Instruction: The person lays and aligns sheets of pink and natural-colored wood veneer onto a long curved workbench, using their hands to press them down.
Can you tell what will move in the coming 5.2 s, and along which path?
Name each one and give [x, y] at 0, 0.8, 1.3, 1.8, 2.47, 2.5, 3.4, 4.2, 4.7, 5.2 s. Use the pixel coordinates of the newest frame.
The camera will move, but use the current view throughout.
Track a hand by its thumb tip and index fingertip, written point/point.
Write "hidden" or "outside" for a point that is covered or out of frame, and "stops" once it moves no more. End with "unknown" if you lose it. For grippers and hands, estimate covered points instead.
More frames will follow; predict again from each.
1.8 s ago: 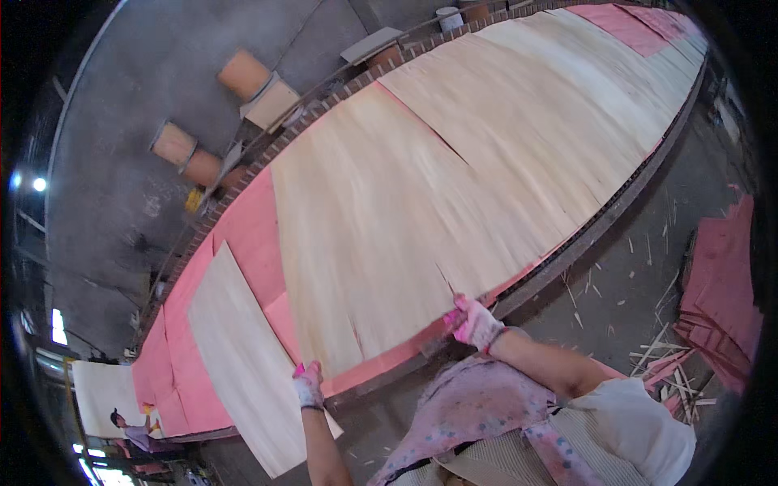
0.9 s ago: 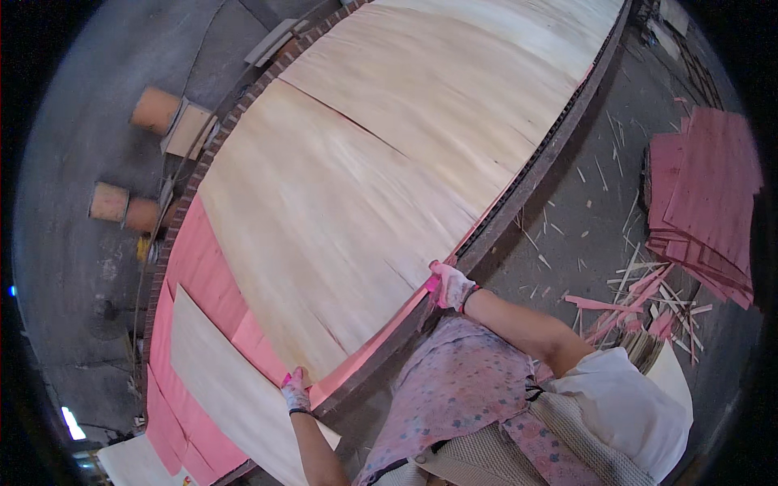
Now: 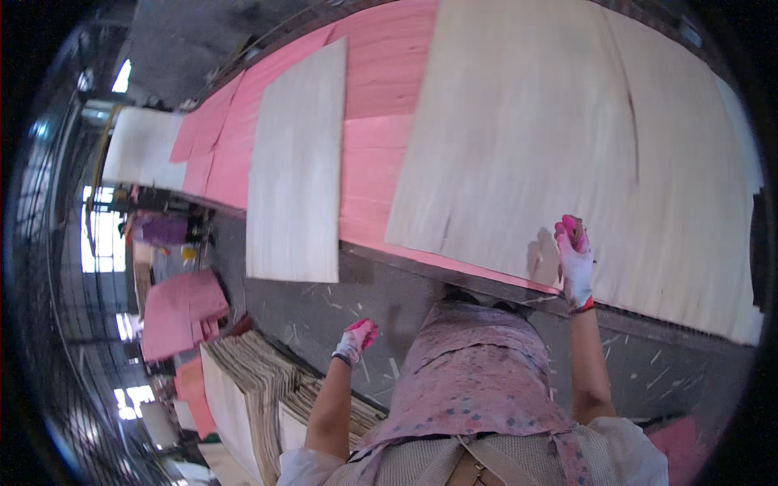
pale natural wood veneer sheet: [295, 164] [271, 168] [270, 165] [288, 166] [252, 132] [253, 124] [510, 123] [531, 131] [500, 121] [371, 125]
glue-stained veneer knife: [562, 261] hidden hidden hidden hidden hidden [497, 325] [488, 285] [508, 304] [463, 281]
left hand: [369, 323]/[371, 323] [309, 287]/[328, 292] [279, 275]/[294, 269] [294, 269]/[315, 269] [272, 249]/[295, 238] [268, 242]/[291, 230] [390, 164]/[422, 182] [447, 221]/[452, 235] [460, 232]/[450, 241] [253, 208]/[266, 203]
right hand: [559, 235]/[563, 221] [312, 259]/[318, 261] [277, 241]/[285, 237] [321, 196]/[334, 191] [230, 210]/[239, 179] [231, 210]/[242, 174] [511, 310]/[524, 303] [504, 268]/[513, 267] [558, 295]/[548, 283] [501, 261]/[499, 267]

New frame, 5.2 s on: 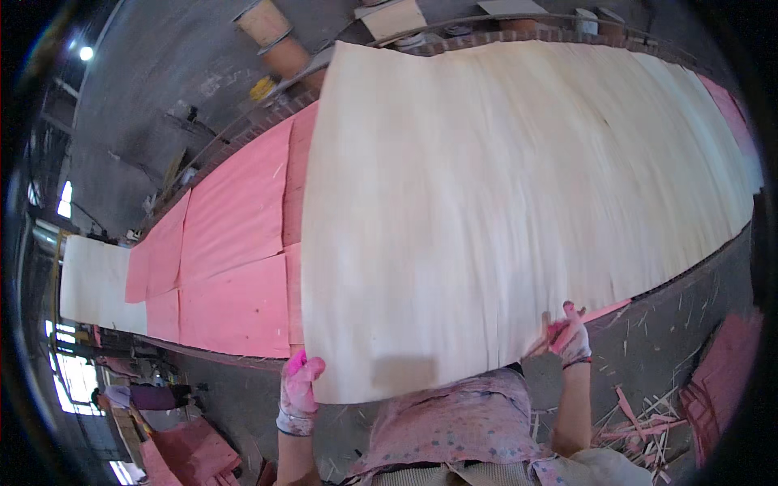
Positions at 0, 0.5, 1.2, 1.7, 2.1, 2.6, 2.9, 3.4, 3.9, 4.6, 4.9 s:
pale natural wood veneer sheet: [432, 219] [333, 254] [343, 236] [358, 241] [360, 242] [365, 232] [369, 231] [367, 252] [351, 274] stops
glue-stained veneer knife: [545, 340] [485, 405] [482, 345] [487, 324] [485, 331] [487, 323] [487, 325] [507, 331] [443, 340] [367, 346] [334, 345]
left hand: [320, 361]/[329, 349] [231, 355]/[240, 346] [259, 326]/[259, 324] [270, 334]/[267, 337] [269, 338]/[265, 341] [277, 335]/[273, 334] [321, 340]/[302, 316] [371, 366]/[353, 337] [333, 360]/[320, 330] [326, 360]/[323, 336] [327, 361]/[324, 338]
right hand: [573, 304]/[568, 311] [512, 376]/[510, 374] [489, 324]/[491, 326] [474, 332]/[482, 330] [473, 332]/[475, 329] [477, 325]/[485, 326] [478, 328]/[485, 329] [492, 329]/[500, 326] [358, 358]/[365, 338] [344, 363]/[343, 336] [322, 353]/[330, 351]

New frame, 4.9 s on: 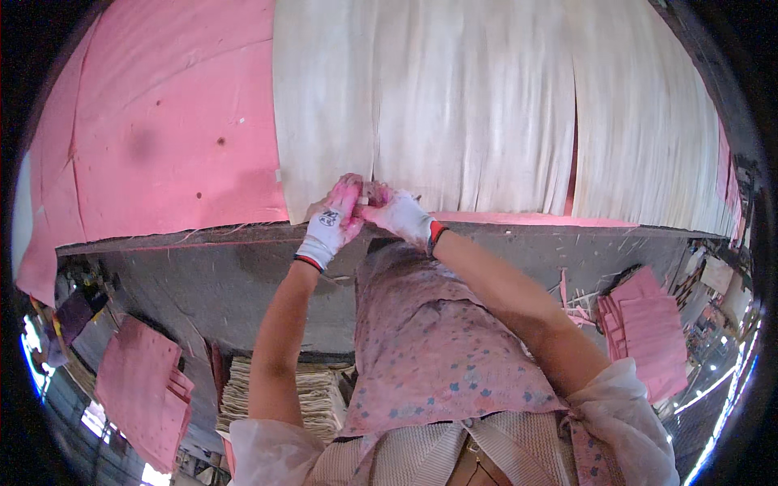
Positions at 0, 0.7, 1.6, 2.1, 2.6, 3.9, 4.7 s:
glue-stained veneer knife: [379, 194] [374, 201] [486, 199] [525, 291] [516, 291] [416, 188] [394, 211]
left hand: [357, 219]/[357, 181] [355, 219]/[357, 184] [354, 217]/[362, 177] [354, 217]/[362, 179] [348, 200]/[350, 166] [367, 147]/[396, 95] [366, 148]/[400, 91]
right hand: [361, 209]/[365, 202] [376, 211]/[383, 202] [479, 214]/[484, 214] [524, 293]/[524, 297] [513, 270]/[515, 270] [398, 128]/[398, 155] [398, 199]/[414, 200]

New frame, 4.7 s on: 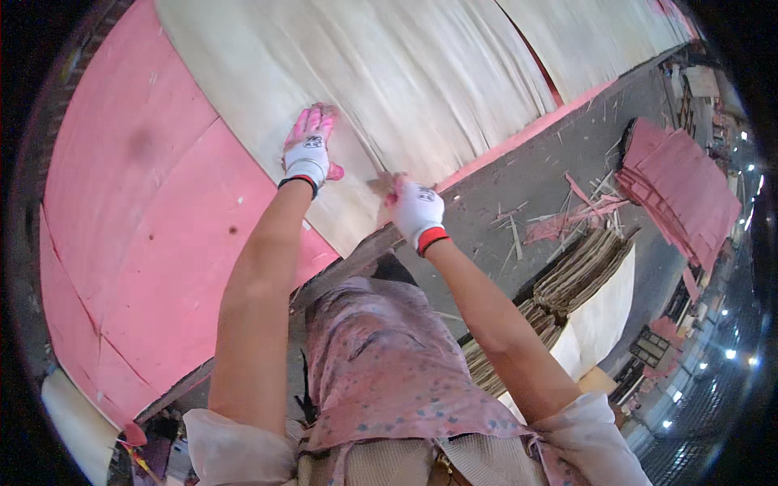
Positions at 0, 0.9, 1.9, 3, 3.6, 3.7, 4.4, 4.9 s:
glue-stained veneer knife: [391, 207] [528, 41] [508, 35] [510, 6] [518, 301] [496, 321] [631, 287] [686, 251]
thin natural veneer strip: hidden outside [416, 98] [349, 160] [356, 281] [389, 276] [641, 240] [692, 190]
left hand: [336, 171]/[332, 109] [354, 148]/[348, 84] [415, 70]/[395, 81] [352, 164]/[376, 176] [385, 279]/[384, 254] [426, 284]/[422, 247] [635, 256]/[617, 235] [686, 199]/[676, 189]
right hand: [389, 195]/[402, 187] outside/[491, 8] [482, 36]/[478, 8] [468, 7]/[462, 1] [524, 326]/[511, 273] [498, 361]/[488, 306] [628, 307]/[624, 292] [689, 256]/[681, 243]

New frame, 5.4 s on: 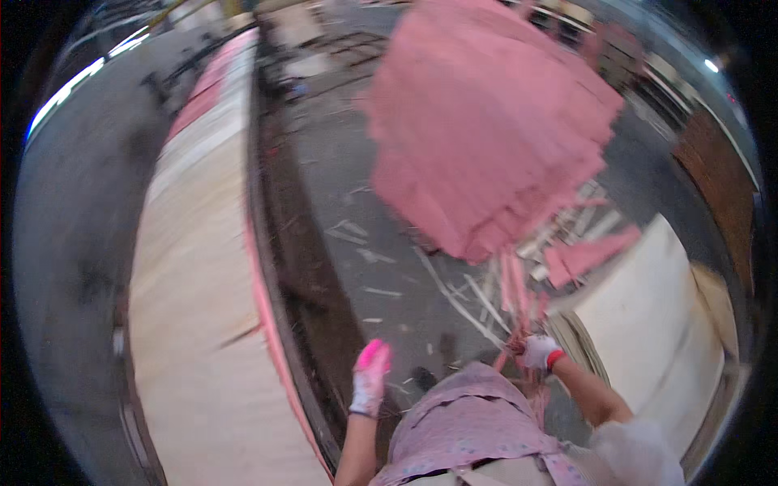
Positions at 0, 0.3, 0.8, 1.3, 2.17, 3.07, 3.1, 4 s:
glue-stained veneer knife: [520, 346] [561, 297] hidden hidden hidden hidden hidden [237, 115]
pink veneer sheet: [474, 128] [474, 128] [465, 118] [447, 102] [387, 114] [287, 67] [276, 68] [200, 150]
left hand: [384, 352]/[378, 342] [374, 325]/[372, 323] [358, 242]/[358, 247] [369, 190]/[369, 196] [382, 113]/[387, 114] [270, 49]/[274, 51] [257, 51]/[263, 51] [213, 152]/[215, 149]
right hand: [517, 361]/[523, 353] [559, 298]/[565, 295] [545, 128]/[552, 122] [508, 159]/[513, 157] [460, 249]/[467, 241] [352, 118]/[362, 114] [345, 111]/[353, 110] [233, 112]/[234, 115]

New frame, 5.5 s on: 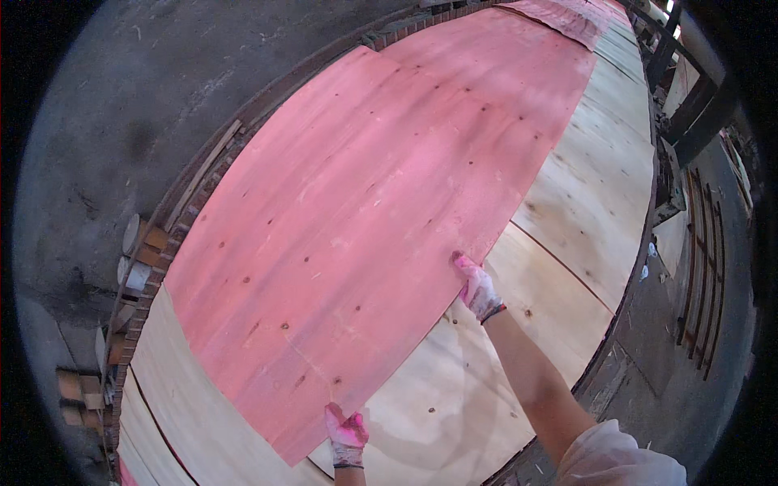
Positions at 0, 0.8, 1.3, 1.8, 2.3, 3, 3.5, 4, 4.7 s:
glue-stained veneer knife: hidden [449, 310] [456, 309] [466, 291] [501, 434] outside outside outside hidden
pink veneer sheet: [359, 231] [361, 227] [338, 255] [295, 299] [272, 344] [272, 344] [272, 344] hidden hidden
left hand: [326, 409]/[338, 403] [319, 412]/[331, 403] [322, 410]/[339, 399] [324, 400]/[354, 388] outside outside outside unknown
right hand: [460, 261]/[455, 253] [453, 267]/[452, 259] [457, 262]/[455, 256] [472, 243]/[461, 241] [471, 423]/[472, 424] outside outside outside unknown

